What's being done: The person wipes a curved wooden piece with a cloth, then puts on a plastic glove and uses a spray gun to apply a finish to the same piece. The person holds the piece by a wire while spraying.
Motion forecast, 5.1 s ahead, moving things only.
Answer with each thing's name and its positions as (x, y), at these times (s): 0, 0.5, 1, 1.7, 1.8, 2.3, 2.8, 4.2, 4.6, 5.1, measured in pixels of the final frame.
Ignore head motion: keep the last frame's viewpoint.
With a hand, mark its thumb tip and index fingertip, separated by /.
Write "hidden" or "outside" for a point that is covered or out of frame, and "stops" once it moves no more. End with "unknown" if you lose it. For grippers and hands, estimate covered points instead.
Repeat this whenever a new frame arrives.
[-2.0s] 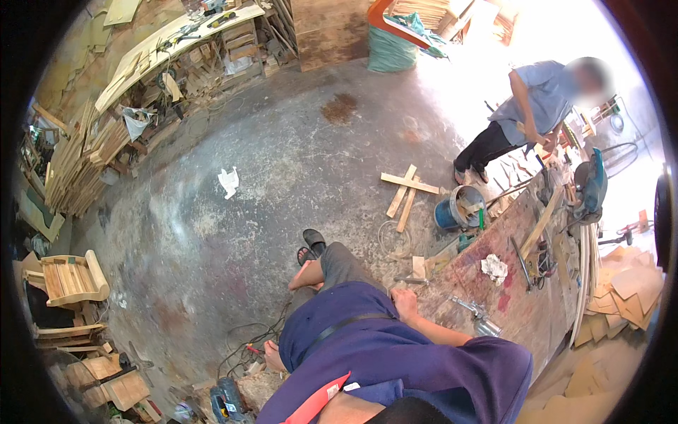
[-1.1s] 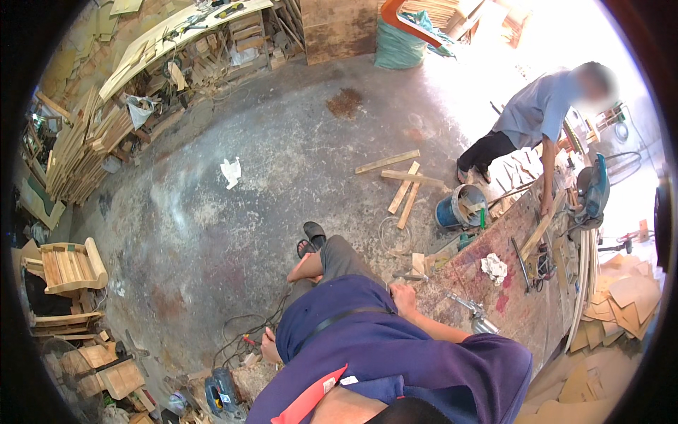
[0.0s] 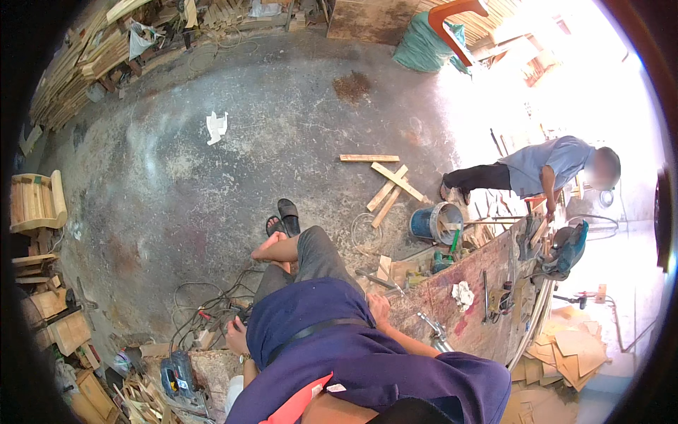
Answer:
left hand: (235, 317)/(234, 322) (243, 330)/(241, 337) (229, 275)/(227, 283) (217, 115)/(222, 128) (221, 114)/(221, 126) (233, 100)/(230, 108) (233, 29)/(232, 36) (298, 22)/(296, 29) (304, 15)/(300, 23) (288, 17)/(285, 26)
right hand: (366, 302)/(366, 298) (366, 310)/(367, 305) (349, 250)/(349, 250) (338, 133)/(339, 139) (340, 115)/(340, 122) (326, 118)/(326, 126) (300, 91)/(300, 100) (391, 31)/(385, 29) (379, 12)/(374, 12) outside

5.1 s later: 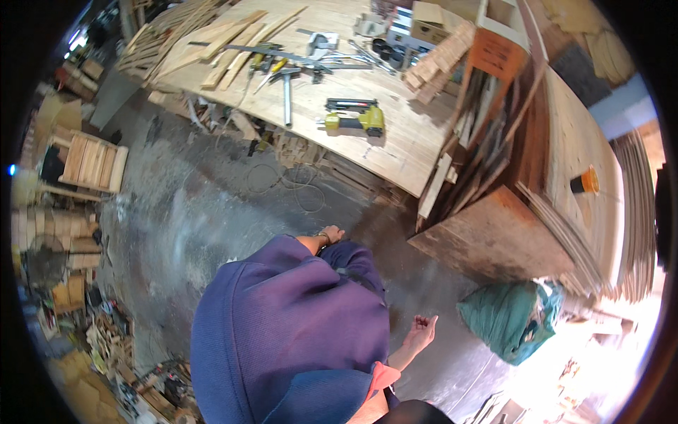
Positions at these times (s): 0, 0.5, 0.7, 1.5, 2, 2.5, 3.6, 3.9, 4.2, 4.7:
crumpled stained white cloth: outside outside outside outside outside outside outside outside outside (295, 403)
left hand: (347, 231)/(339, 235) (285, 261)/(285, 264) (256, 306)/(259, 309) (237, 369)/(242, 367) (189, 393)/(196, 398) outside outside outside outside (299, 392)/(305, 398)
right hand: (437, 318)/(427, 318) (403, 254)/(401, 252) (355, 222)/(358, 230) (178, 303)/(186, 304) (166, 362)/(172, 361) (192, 415)/(198, 411) outside outside outside (300, 403)/(316, 402)

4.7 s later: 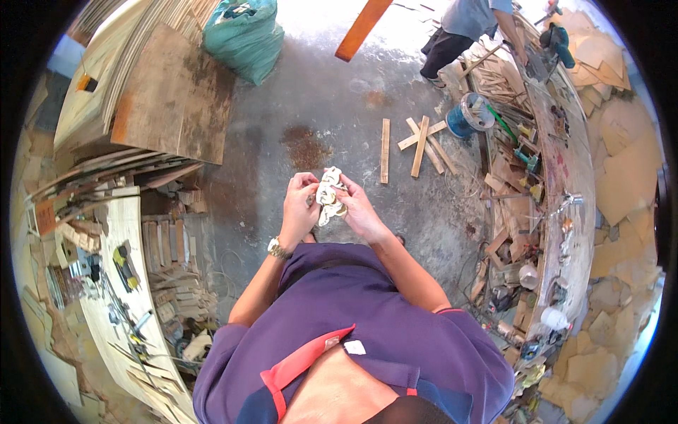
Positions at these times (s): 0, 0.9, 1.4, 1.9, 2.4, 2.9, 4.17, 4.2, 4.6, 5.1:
crumpled stained white cloth: (329, 196) (339, 132) (351, 148) (329, 98) (333, 78) (337, 73) (345, 68) (344, 68) (340, 97) (332, 82)
curved orange-brown wooden piece: (362, 26) (362, 26) (386, 18) (387, 20) (391, 16) (386, 15) (395, 12) (395, 12) (388, 14) (387, 7)
left hand: (318, 198)/(322, 187) (311, 71)/(307, 76) outside outside outside outside outside outside outside outside
right hand: (331, 190)/(327, 170) (351, 128)/(352, 120) (365, 153)/(369, 150) (341, 103)/(346, 108) (343, 81)/(348, 84) (344, 72)/(349, 74) (350, 66)/(359, 69) (350, 66)/(360, 68) (345, 101)/(357, 107) (343, 84)/(349, 86)

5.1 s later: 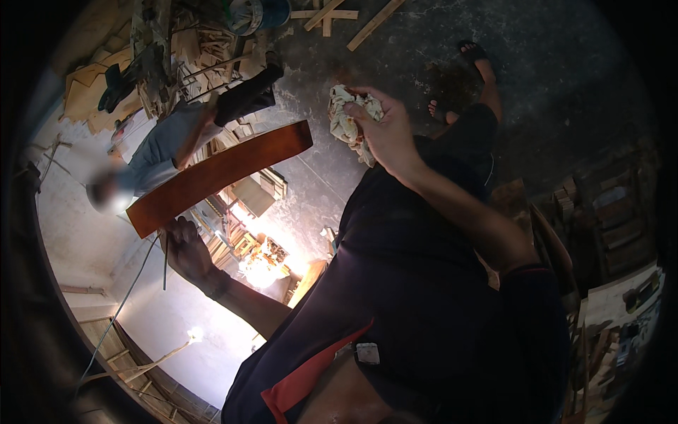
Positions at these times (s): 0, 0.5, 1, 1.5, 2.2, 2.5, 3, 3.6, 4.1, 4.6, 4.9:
crumpled stained white cloth: (353, 121) (333, 128) (321, 128) (274, 195) (364, 153) (349, 155) (375, 160) (383, 156) (371, 132) (366, 135) (380, 146)
curved orange-brown wooden piece: (220, 170) (220, 171) (217, 172) (224, 168) (224, 177) (225, 177) (233, 170) (230, 155) (228, 141) (217, 150) (217, 150)
left hand: (164, 231)/(165, 222) (165, 232)/(170, 225) (165, 234)/(170, 218) (168, 234)/(173, 219) (165, 234)/(170, 230) (165, 232)/(173, 230) (172, 226)/(169, 212) (168, 228)/(183, 226) (176, 219)/(187, 214) (343, 178)/(329, 161) (351, 153)/(352, 142)
right hand: (341, 106)/(339, 98) (326, 124)/(323, 116) (314, 123)/(311, 115) (268, 193)/(260, 174) (351, 147)/(350, 136) (337, 145)/(338, 137) (377, 114)/(355, 126) (379, 141)/(369, 121) (391, 120)/(376, 94) (363, 131)/(366, 104) (388, 124)/(374, 115)

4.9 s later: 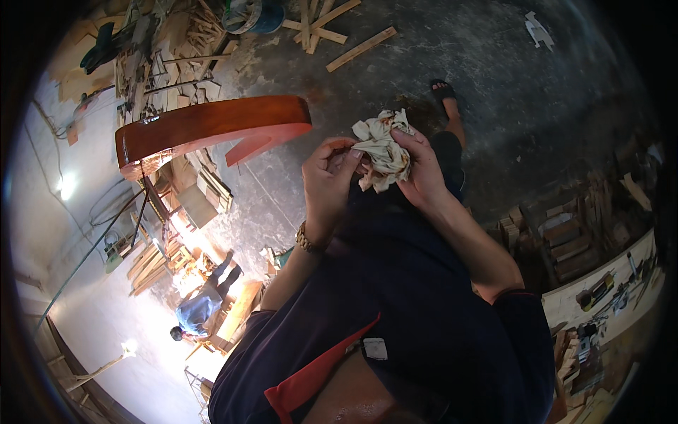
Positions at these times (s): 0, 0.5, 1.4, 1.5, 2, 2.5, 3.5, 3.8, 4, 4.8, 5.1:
crumpled stained white cloth: (382, 149) (395, 169) (356, 144) (352, 144) (336, 139) (346, 132) (326, 154) (318, 155) (320, 155) (307, 147) (403, 118)
curved orange-brown wooden piece: (215, 121) (215, 121) (216, 148) (216, 147) (213, 144) (216, 139) (221, 155) (220, 156) (218, 157) (215, 145) (224, 152)
left hand: (356, 151)/(357, 143) (369, 147)/(370, 138) (116, 235)/(127, 203) (110, 237)/(120, 198) (132, 205)/(136, 202) (147, 193)/(149, 183) (146, 195)/(163, 216) (148, 201)/(164, 224) (148, 201)/(163, 223) (149, 192)/(165, 219) (146, 195)/(158, 200)
right hand: (394, 131)/(380, 122) (395, 161)/(382, 153) (344, 136)/(344, 128) (342, 131)/(343, 124) (324, 129)/(325, 126) (337, 115)/(335, 113) (316, 142)/(316, 142) (310, 143)/(309, 141) (310, 143)/(309, 141) (293, 141)/(289, 134) (396, 103)/(394, 91)

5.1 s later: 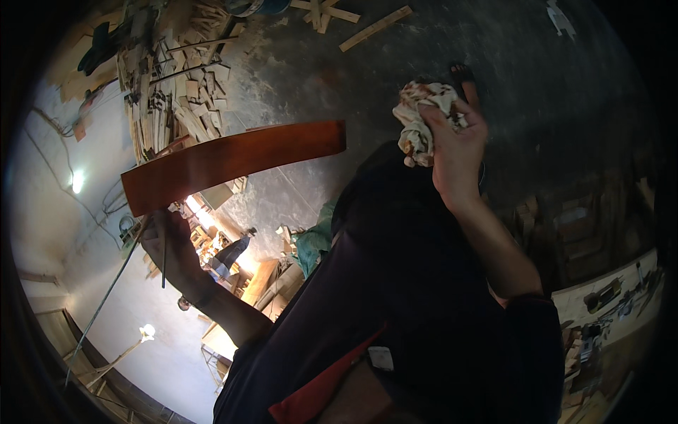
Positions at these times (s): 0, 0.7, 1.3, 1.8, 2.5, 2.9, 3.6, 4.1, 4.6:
crumpled stained white cloth: (426, 121) (378, 146) (396, 148) (418, 138) (425, 125) (433, 117) (423, 149) (394, 171) (402, 155)
curved orange-brown wooden piece: (235, 156) (233, 150) (225, 135) (219, 130) (213, 141) (213, 141) (213, 141) (213, 141) (216, 149)
left hand: (158, 205)/(171, 208) (153, 205)/(159, 195) (160, 195)/(160, 186) (154, 188)/(178, 193) (172, 240)/(186, 226) (413, 135)/(404, 120) (378, 145)/(390, 146) (360, 168)/(369, 170) (303, 159)/(278, 141)
right hand: (419, 105)/(416, 91) (370, 131)/(366, 124) (399, 124)/(385, 115) (436, 109)/(403, 109) (457, 106)/(422, 86) (446, 95)/(418, 69) (401, 148)/(395, 135) (378, 174)/(376, 166) (392, 142)/(392, 139)

